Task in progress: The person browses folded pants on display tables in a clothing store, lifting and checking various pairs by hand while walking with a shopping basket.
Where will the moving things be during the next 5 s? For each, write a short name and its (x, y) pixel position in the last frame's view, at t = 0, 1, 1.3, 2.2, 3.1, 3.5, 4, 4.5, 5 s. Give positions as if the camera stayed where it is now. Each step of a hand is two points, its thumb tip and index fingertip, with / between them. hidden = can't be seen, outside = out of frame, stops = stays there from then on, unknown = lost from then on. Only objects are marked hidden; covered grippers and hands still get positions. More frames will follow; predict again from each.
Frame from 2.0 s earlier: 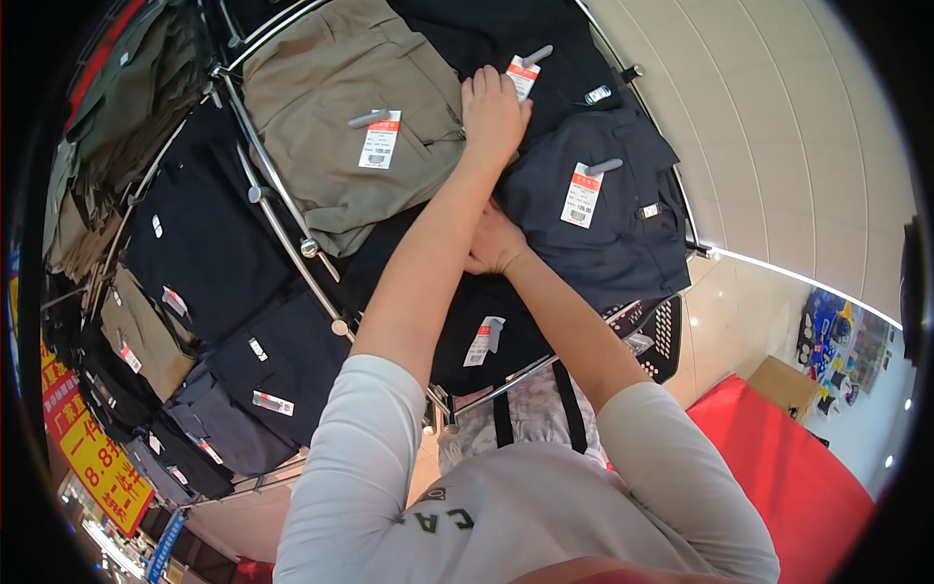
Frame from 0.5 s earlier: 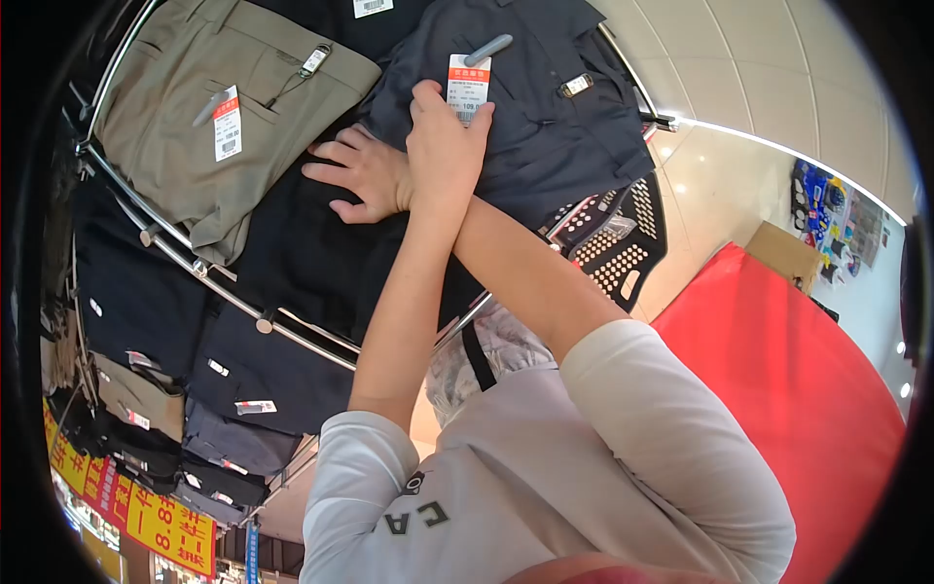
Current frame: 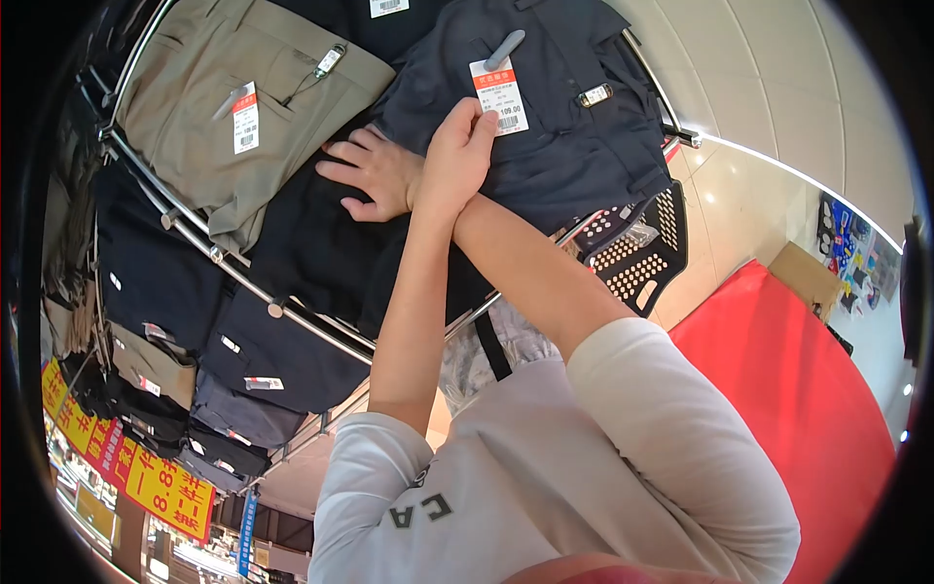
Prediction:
black wheeled shopping basket with red handle: (636, 248) (665, 320) (666, 306) (744, 254) (806, 195) (816, 156) (815, 106) (828, 75) (806, 26)
white and red price tag: (499, 96) (515, 108) (515, 108) (515, 108) hidden hidden hidden hidden hidden
left hand: (494, 115)/(491, 125) (486, 415)/(483, 413) (595, 400)/(588, 390) (726, 299)/(726, 289) (804, 239)/(802, 232) (821, 204)/(817, 198) (826, 165)/(822, 162) (840, 113)/(839, 107) (828, 68)/(827, 64)
right hand: (348, 202)/(322, 171) (622, 378)/(647, 371) (625, 369)/(630, 365) (725, 309)/(723, 302) (805, 247)/(800, 239) (823, 211)/(820, 204) (831, 170)/(829, 165) (853, 124)/(854, 113) (836, 79)/(835, 64)

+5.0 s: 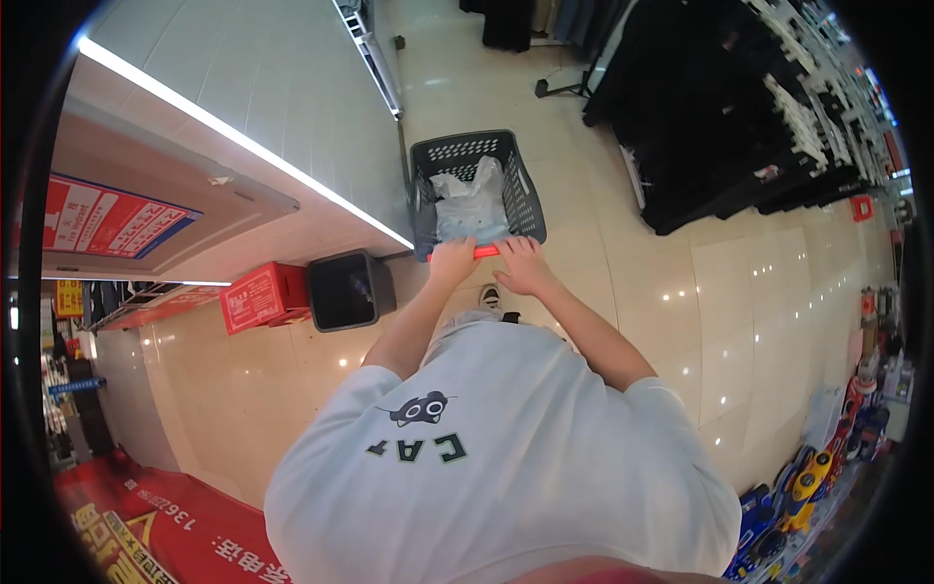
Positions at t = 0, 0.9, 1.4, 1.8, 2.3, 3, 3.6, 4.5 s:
black wheeled shopping basket with red handle: (474, 193) (451, 30) outside outside outside outside outside outside
left hand: (477, 257)/(469, 249) (453, 82)/(445, 80) (454, 39)/(447, 45) (444, 0)/(438, 1) outside outside outside outside
right hand: (497, 276)/(496, 242) (462, 74)/(465, 71) (459, 36)/(465, 40) outside/(455, 4) outside outside outside outside

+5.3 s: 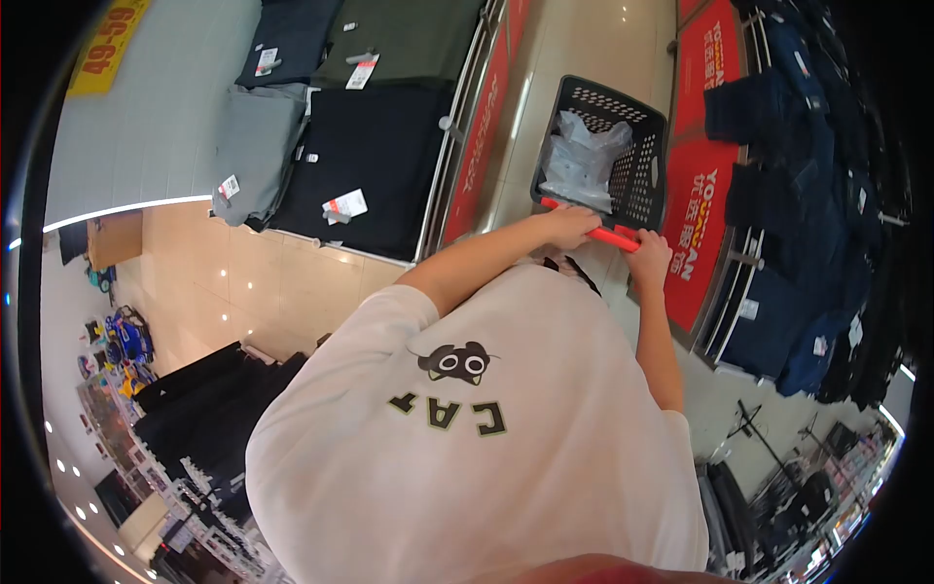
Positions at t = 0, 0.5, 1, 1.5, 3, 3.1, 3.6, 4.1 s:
black wheeled shopping basket with red handle: (603, 153) (606, 90) (608, 47) (605, 18) outside stops
left hand: (588, 244)/(595, 231) (483, 211)/(478, 216) (496, 169)/(494, 177) (517, 132)/(523, 142) (375, 238)/(379, 248) (374, 240)/(380, 249) (253, 216)/(255, 226) (247, 209)/(254, 212)
right hand: (623, 245)/(637, 242) (646, 145)/(659, 142) (655, 80)/(664, 76) (659, 34)/(665, 34) (377, 98)/(388, 90) (373, 94)/(389, 87) (276, 113)/(279, 103) (269, 105)/(279, 104)

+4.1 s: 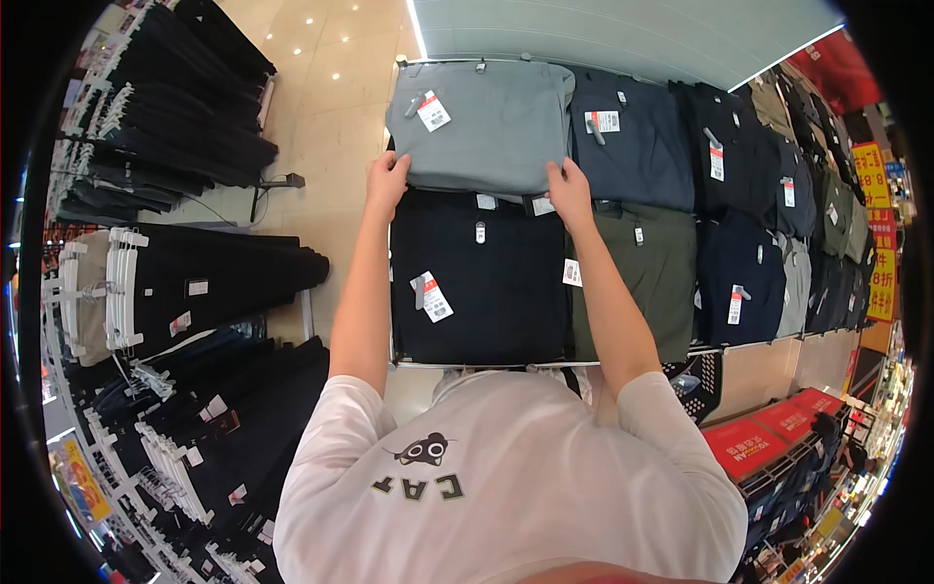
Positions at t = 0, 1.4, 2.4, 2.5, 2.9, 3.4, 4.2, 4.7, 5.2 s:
black wheeled shopping basket with red handle: (695, 385) (695, 385) (695, 385) (695, 385) (695, 385) (695, 385) (695, 385) (689, 394) (716, 396)
left hand: (411, 158)/(409, 162) (504, 242)/(497, 243) stops
right hand: (547, 164)/(548, 172) (673, 244)/(677, 241) (640, 244)/(650, 236) (638, 243)/(646, 237) (635, 239)/(642, 240) (639, 241)/(645, 243) (669, 359)/(683, 348) (680, 431)/(697, 433) (706, 418)/(709, 418)

